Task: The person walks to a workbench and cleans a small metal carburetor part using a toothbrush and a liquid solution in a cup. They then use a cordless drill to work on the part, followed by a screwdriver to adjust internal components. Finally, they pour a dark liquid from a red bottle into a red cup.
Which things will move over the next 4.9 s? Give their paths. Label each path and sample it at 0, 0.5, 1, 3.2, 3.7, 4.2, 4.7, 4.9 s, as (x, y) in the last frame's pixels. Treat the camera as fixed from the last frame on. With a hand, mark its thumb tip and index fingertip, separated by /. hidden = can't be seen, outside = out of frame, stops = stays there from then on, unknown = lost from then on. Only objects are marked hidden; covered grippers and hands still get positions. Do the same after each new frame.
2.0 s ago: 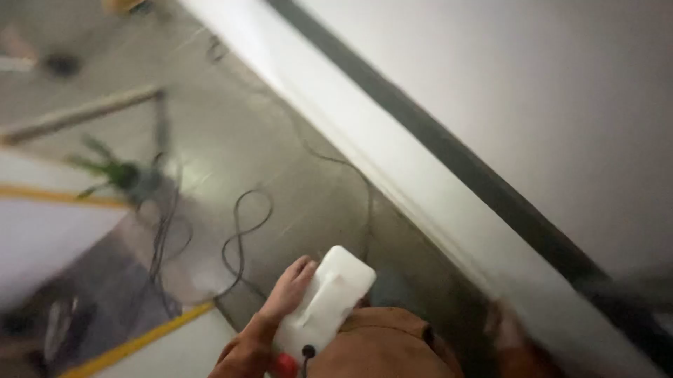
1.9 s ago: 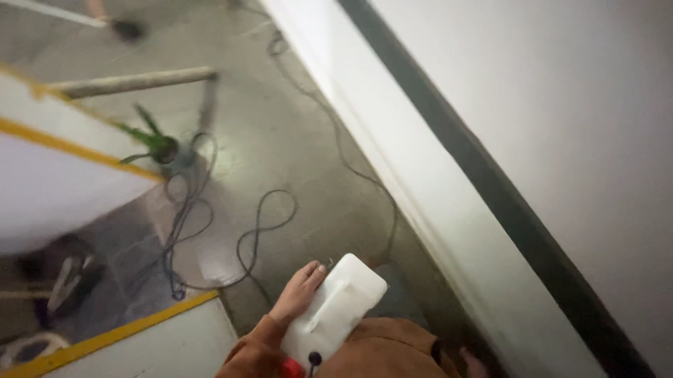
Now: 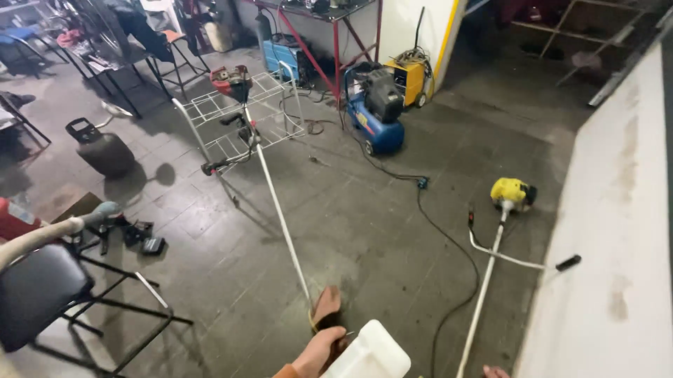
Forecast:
white plastic jug with red cap: (366, 359) (389, 182) (363, 99) outside outside outside stops
left hand: (344, 326)/(341, 340) (378, 175)/(374, 184) (347, 105)/(346, 109) outside unknown

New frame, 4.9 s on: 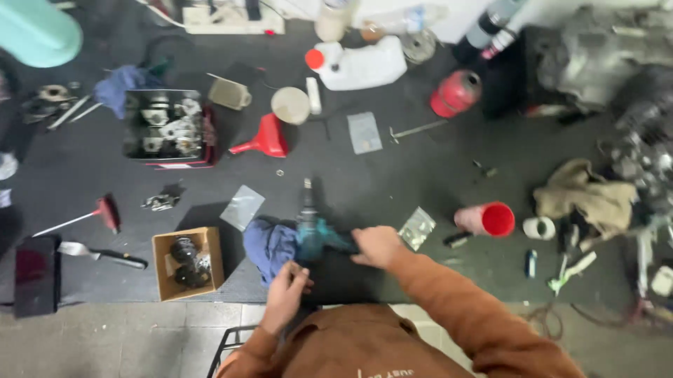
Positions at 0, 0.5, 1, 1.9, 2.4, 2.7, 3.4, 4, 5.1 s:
teal cordless drill: (319, 231) (267, 232) (252, 235) stops
small hex key: hidden hidden (347, 187) (350, 153) (350, 153) (350, 153) hidden hidden hidden
blue rag: (269, 247) (233, 239) stops
left hand: (305, 270)/(303, 277) (307, 248)/(302, 253) (344, 193)/(339, 192) (295, 280)/(312, 258) unknown
right hand: (353, 261)/(361, 241) (354, 216)/(360, 211) (405, 218)/(407, 201) (430, 282)/(427, 276) (440, 295)/(436, 289) (449, 329)/(454, 331) (558, 334)/(554, 332) (654, 331)/(652, 328) outside

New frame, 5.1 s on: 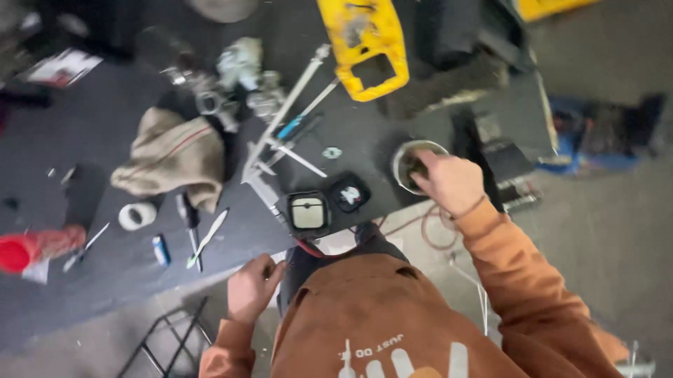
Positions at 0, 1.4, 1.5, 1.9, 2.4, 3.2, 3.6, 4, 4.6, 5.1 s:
white and green toothbrush: (208, 238) (208, 238) (208, 238) (208, 238) (208, 238) (211, 221) (424, 159) (433, 155) (494, 192) (441, 189)
small metal carburetor part: (417, 166) (423, 165) (421, 165) (435, 162) (481, 142) (427, 165) (437, 168) (439, 165) (410, 145) (417, 152)
left hand: (283, 262)/(270, 269) (290, 270)/(279, 274) (291, 269)/(280, 273) (296, 267)/(285, 271) (260, 269)/(253, 271) (213, 235)/(201, 226) (436, 188)/(424, 159) (437, 177)/(431, 148) (411, 156)/(404, 141) (418, 161)/(422, 131)
right hand: (412, 175)/(418, 155) (420, 176)/(432, 153) (420, 177)/(433, 156) (431, 176)/(449, 155) (461, 138)/(478, 125) (422, 180)/(443, 159) (436, 185)/(453, 160) (450, 172)/(465, 137) (524, 198)/(530, 201) (444, 197)/(450, 192)

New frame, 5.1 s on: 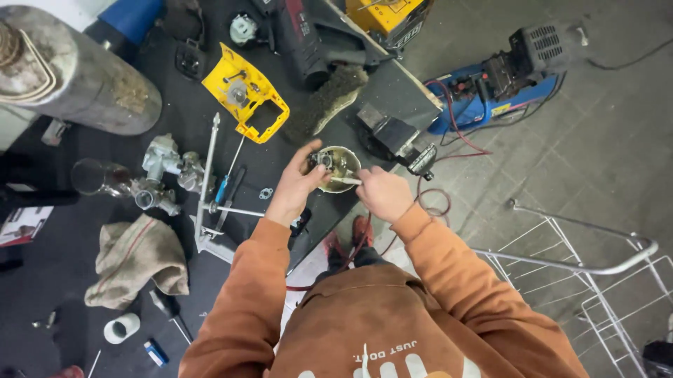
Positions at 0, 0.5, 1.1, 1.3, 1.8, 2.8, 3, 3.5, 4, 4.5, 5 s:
white and green toothbrush: (353, 182) (361, 176) (349, 182) (347, 171) (343, 171) (351, 185) (344, 187) (358, 176) (341, 176) (342, 171) (347, 180)
left hand: (323, 167)/(318, 143) (332, 180)/(330, 151) (335, 177)/(328, 153) (333, 179)/(327, 153) (333, 179)/(326, 154) (328, 180)/(320, 157) (330, 180)/(323, 155) (326, 181)/(319, 156) (322, 176)/(315, 149) (315, 172)/(310, 146) (324, 178)/(318, 150)
right hand: (361, 188)/(365, 181) (380, 194)/(376, 180) (368, 206)/(359, 181) (366, 199)/(359, 176) (364, 202)/(356, 177) (368, 214)/(361, 189) (362, 215)/(355, 191) (369, 204)/(366, 182) (359, 212)/(354, 186) (355, 209)/(352, 182) (359, 210)/(354, 187)

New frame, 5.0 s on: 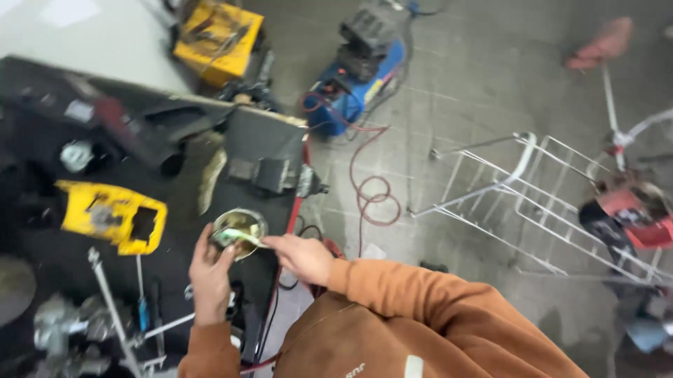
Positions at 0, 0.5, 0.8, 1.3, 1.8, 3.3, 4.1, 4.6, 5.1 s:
white and green toothbrush: (250, 238) (252, 228) (239, 240) (247, 240) (245, 243) (233, 235) (235, 231) (242, 235) (277, 226)
left hand: (231, 248)/(212, 226) (239, 243)/(224, 227) (243, 243)/(229, 226) (243, 243)/(229, 228) (240, 242)/(226, 229) (231, 245)/(216, 230) (228, 245)/(214, 230) (226, 244)/(210, 228) (235, 245)/(228, 234)
right hand: (278, 258)/(261, 241) (279, 242)/(263, 228) (273, 253)/(254, 240) (274, 252)/(255, 240) (271, 254)/(253, 241) (265, 250)/(246, 236) (268, 247)/(246, 233) (271, 246)/(254, 233) (295, 236)/(283, 223)

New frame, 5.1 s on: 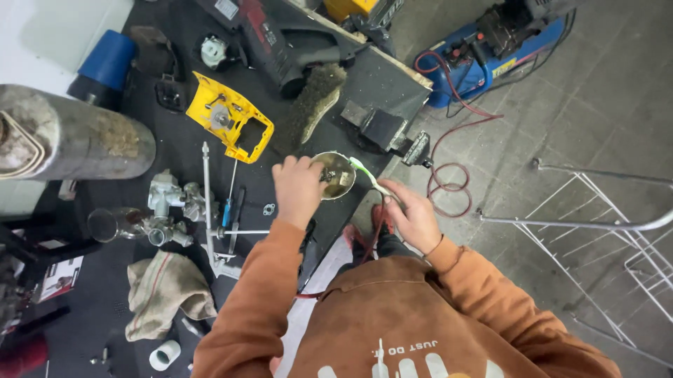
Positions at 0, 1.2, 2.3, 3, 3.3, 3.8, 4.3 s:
white and green toothbrush: (373, 182) (338, 174) (342, 179) (344, 187) (345, 185) (346, 181) (357, 177)
left hand: (323, 183)/(321, 170) (307, 175)/(317, 180) (306, 172)/(317, 177) (308, 174)/(322, 175) (307, 175)/(321, 178) (309, 171)/(324, 173) (312, 176)/(327, 177)
right hand: (387, 199)/(380, 181) (363, 203)/(351, 183) (364, 204)/(353, 184) (369, 209)/(355, 189) (369, 209)/(357, 189) (368, 203)/(358, 184) (375, 203)/(367, 183)

